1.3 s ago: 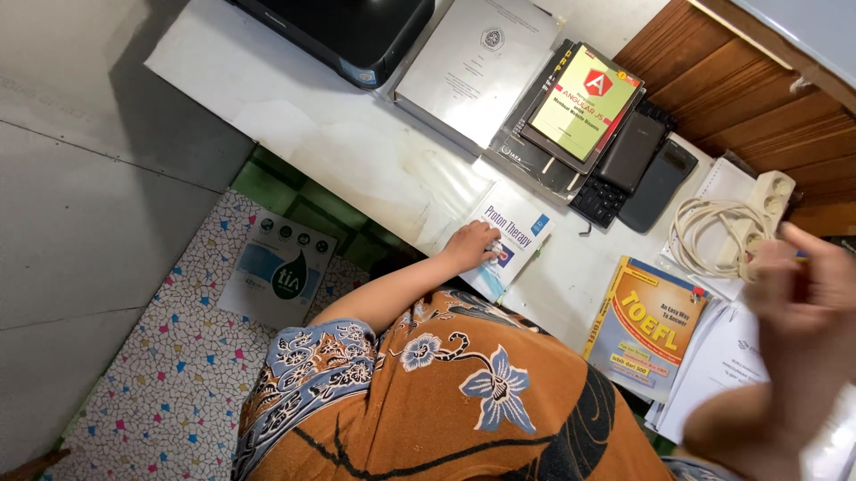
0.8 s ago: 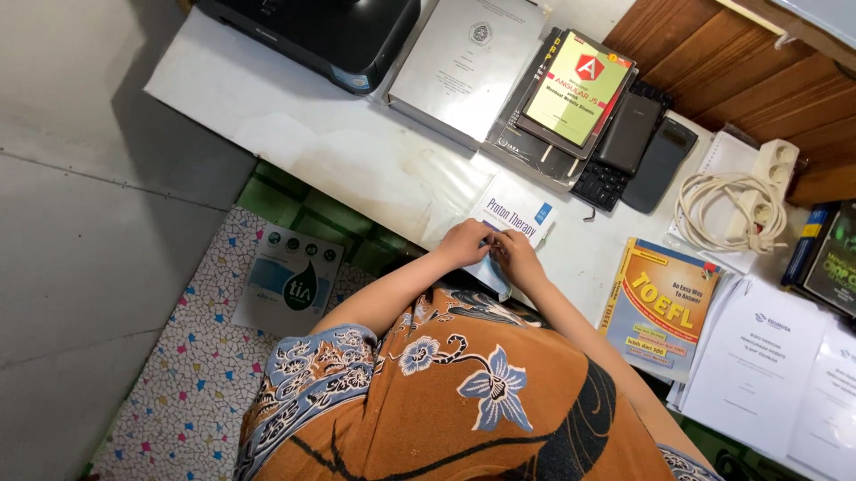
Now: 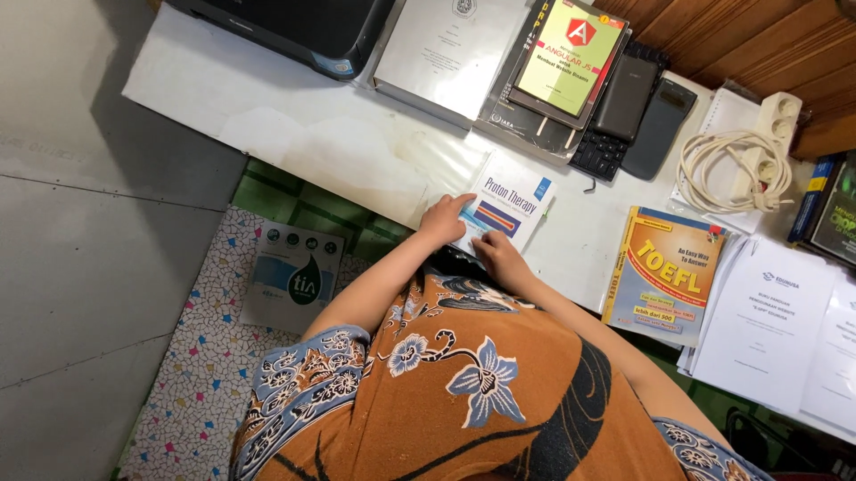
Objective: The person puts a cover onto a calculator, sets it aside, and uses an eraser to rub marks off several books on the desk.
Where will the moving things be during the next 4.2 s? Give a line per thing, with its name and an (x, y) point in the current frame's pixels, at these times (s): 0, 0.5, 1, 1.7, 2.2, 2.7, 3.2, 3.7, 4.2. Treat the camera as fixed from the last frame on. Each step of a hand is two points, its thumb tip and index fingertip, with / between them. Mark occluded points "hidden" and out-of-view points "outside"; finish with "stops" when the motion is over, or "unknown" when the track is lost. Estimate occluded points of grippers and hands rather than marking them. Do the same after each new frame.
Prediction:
small white eraser: (477, 240) (528, 183) (486, 223) (491, 152) (474, 179) (441, 230) (459, 255) (427, 243) (471, 254)
white Proton Therapy book: (503, 210) (505, 212) (515, 206) (509, 215) (503, 211) (487, 220) (464, 214) (467, 217) (474, 220)
left hand: (458, 224)/(473, 195) (466, 231)/(471, 195) (474, 245)/(473, 199) (466, 258)/(473, 202) (458, 260)/(457, 201) (433, 260)/(448, 204) (412, 259)/(430, 204) (415, 258)/(434, 207) (422, 263)/(441, 211)
right hand: (478, 254)/(473, 242) (527, 194)/(527, 184) (501, 241)/(487, 224) (496, 160)/(491, 150) (480, 193)/(475, 177) (443, 249)/(442, 228) (458, 264)/(461, 256) (425, 257)/(426, 244) (473, 270)/(473, 255)

